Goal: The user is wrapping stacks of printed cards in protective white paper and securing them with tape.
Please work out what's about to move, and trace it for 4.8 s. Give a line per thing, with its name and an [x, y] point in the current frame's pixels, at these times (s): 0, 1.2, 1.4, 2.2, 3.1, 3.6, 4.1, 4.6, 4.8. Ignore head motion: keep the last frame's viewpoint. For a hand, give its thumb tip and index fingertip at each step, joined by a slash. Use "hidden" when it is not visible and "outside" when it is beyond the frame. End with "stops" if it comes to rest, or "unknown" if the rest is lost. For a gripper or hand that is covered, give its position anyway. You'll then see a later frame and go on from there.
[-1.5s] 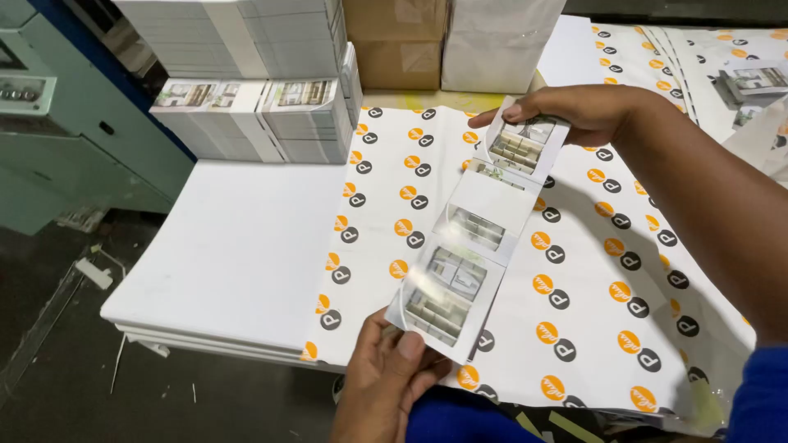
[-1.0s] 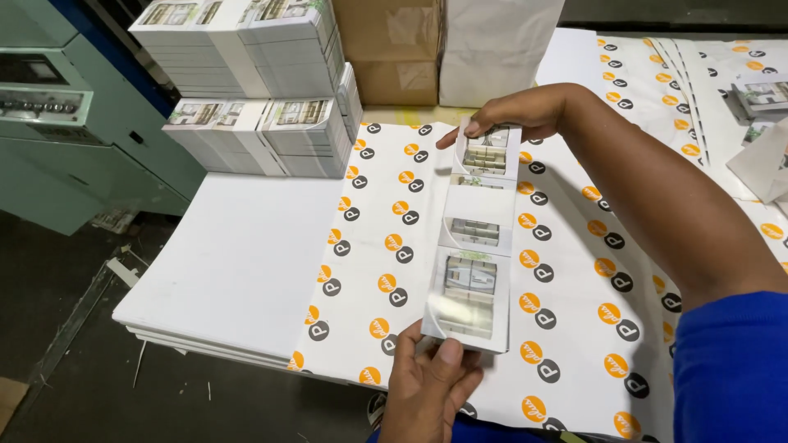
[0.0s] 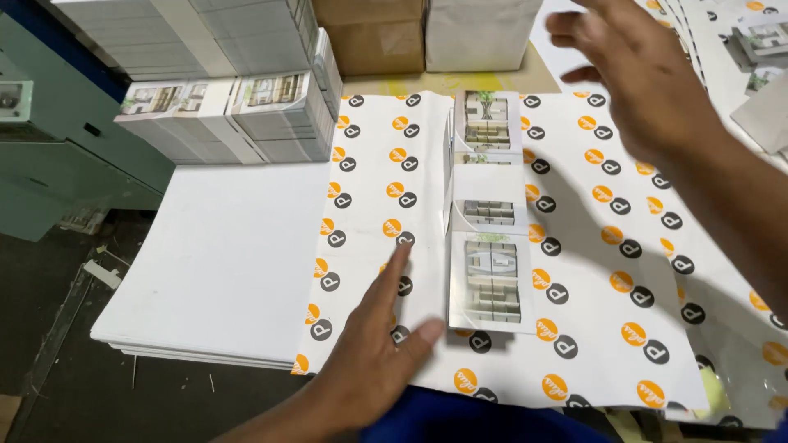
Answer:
banded stack of printed cards: [489, 212] [502, 212] [503, 212] [486, 217] [486, 217] [486, 217] [486, 217] [511, 206] [507, 206]
white wrapping sheet with orange and black logos: [523, 252] [523, 252] [523, 252] [523, 252] [561, 264] [495, 221] [489, 226] [541, 232] [548, 227]
left hand: [438, 322]/[400, 247] [469, 361]/[444, 248] [469, 342]/[443, 243] [456, 328]/[444, 234] [440, 225]/[421, 177] [470, 161]/[456, 136] [442, 74]/[458, 96] [458, 71]/[499, 90] [458, 71]/[499, 86]
right hand: [585, 26]/outside [502, 360]/[512, 299] [506, 349]/[506, 314] [531, 333]/[541, 269] [628, 237]/[615, 204] [478, 259]/[463, 191] [486, 244]/[490, 207] [588, 123]/[523, 124] [586, 127]/[517, 132]

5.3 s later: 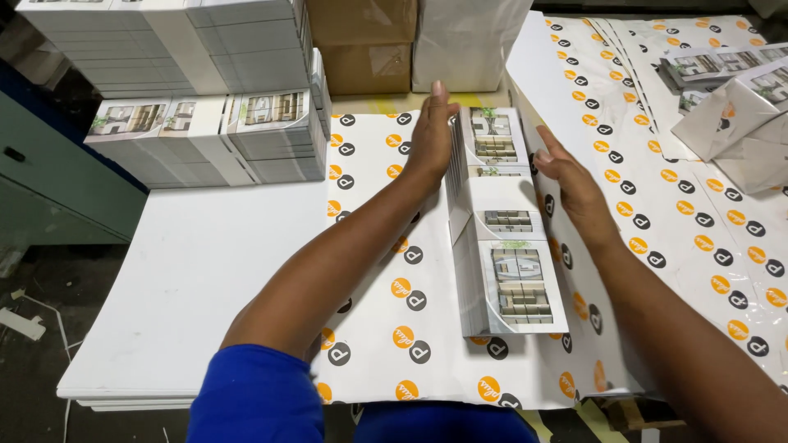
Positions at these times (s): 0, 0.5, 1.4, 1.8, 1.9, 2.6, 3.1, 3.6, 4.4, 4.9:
banded stack of printed cards: [502, 219] [504, 218] [481, 272] [481, 272] [481, 272] [481, 272] [530, 209] [497, 212] [473, 225] [473, 225]
white wrapping sheet with orange and black logos: [548, 246] [536, 250] [487, 241] [499, 243] [524, 238] [509, 239] stops
left hand: [436, 85]/[455, 94] [486, 159]/[426, 148] [450, 132]/[467, 140] [433, 139]/[450, 145] [432, 154]/[446, 159] [434, 248]/[427, 189] [435, 300]/[450, 207] [439, 295]/[453, 207] [444, 296]/[454, 207] [446, 296]/[451, 206]
right hand: [549, 157]/[539, 133] [594, 178]/[612, 190] [471, 207]/[472, 212] [486, 192]/[478, 173] [516, 178]/[509, 158] [535, 342]/[540, 272] [504, 337]/[516, 271] [515, 338]/[521, 273] [517, 334]/[528, 275] [519, 331]/[524, 272]

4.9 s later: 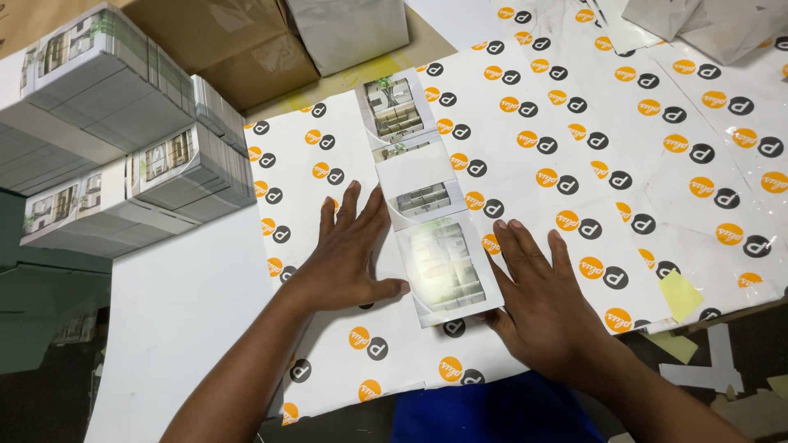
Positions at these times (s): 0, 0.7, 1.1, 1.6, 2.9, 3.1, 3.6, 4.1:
white wrapping sheet with orange and black logos: [474, 203] [491, 202] [494, 201] [444, 205] [442, 202] [442, 198] [448, 191] [435, 188]
left hand: [405, 293]/[391, 196] [399, 140]/[348, 128] [400, 144]/[362, 123] [360, 135]/[355, 121] [390, 136]/[361, 122] [388, 133]/[360, 120] [382, 133]/[356, 119] [355, 137]/[350, 102]
right hand: [488, 312]/[480, 248] [584, 150]/[589, 138] [522, 132]/[521, 98] [385, 197]/[387, 177] [476, 381]/[455, 372] [474, 426]/[459, 374] [400, 223]/[383, 134] [400, 221]/[379, 127]

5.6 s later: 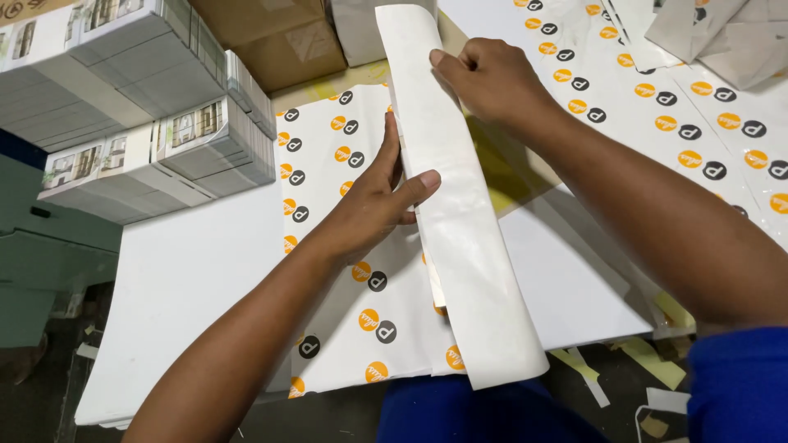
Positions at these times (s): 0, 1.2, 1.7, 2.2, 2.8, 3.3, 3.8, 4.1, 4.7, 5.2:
white wrapping sheet with orange and black logos: [449, 197] [448, 194] [379, 191] [382, 193] [389, 182] [382, 190] [368, 201] [376, 214] [404, 196] [411, 202]
left hand: [438, 173]/[386, 112] [439, 155]/[402, 106] [359, 164]/[339, 105] [366, 169]/[346, 114] [274, 174]/[252, 174] [281, 218]/[252, 232] [266, 201]/[245, 204] [277, 187]/[274, 190] [380, 160]/[360, 149] [403, 173]/[389, 152]
right hand: [439, 50]/[467, 78] [435, 182]/[402, 132] unknown

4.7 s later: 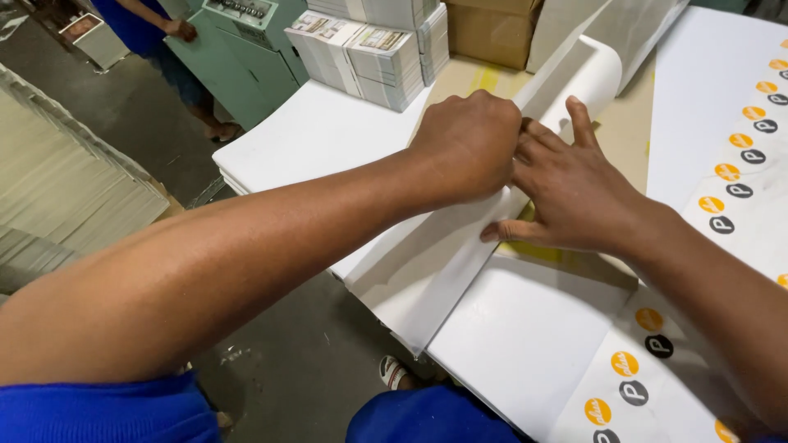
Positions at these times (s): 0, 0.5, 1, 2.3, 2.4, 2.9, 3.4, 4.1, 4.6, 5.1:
white wrapping sheet with orange and black logos: [492, 209] [494, 220] [492, 208] [485, 188] [489, 187] [492, 180] [493, 181] [501, 184] [488, 185] [496, 184]
left hand: [497, 170]/[492, 154] [505, 194]/[509, 172] [500, 191]/[502, 187] [423, 244]/[431, 209] [418, 230]/[425, 207] [486, 191]/[481, 186] [477, 176]/[475, 171] [488, 193]/[485, 197] [484, 195]/[482, 190] [464, 218]/[473, 192]
right hand: [489, 242]/[484, 161] [510, 221]/[517, 145] [560, 166]/[564, 118] [537, 177]/[526, 184] [538, 179]/[527, 186] [533, 179]/[537, 187] [516, 219]/[503, 181] [525, 187]/[528, 192] [530, 183]/[522, 186] [528, 183]/[525, 183]

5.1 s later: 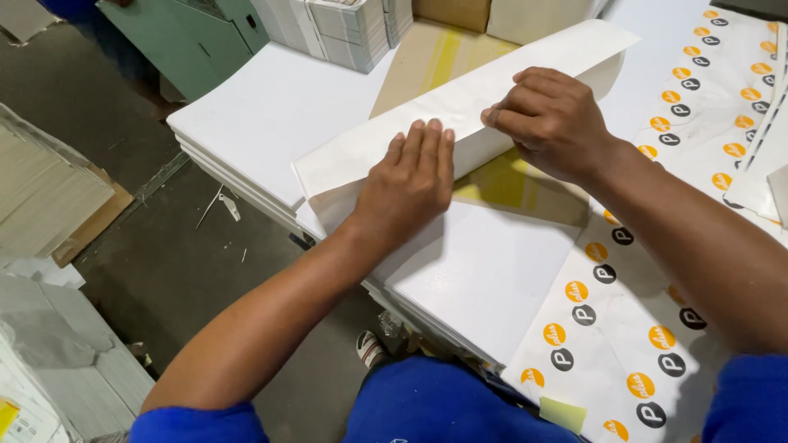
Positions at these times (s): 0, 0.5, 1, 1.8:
left hand: [431, 157]/[439, 129] [467, 123]/[451, 95] [457, 141]/[450, 98] [460, 147]/[456, 108]
right hand: [492, 119]/[489, 118] [495, 116]/[492, 115] [486, 131]/[479, 118] [547, 111]/[557, 100]

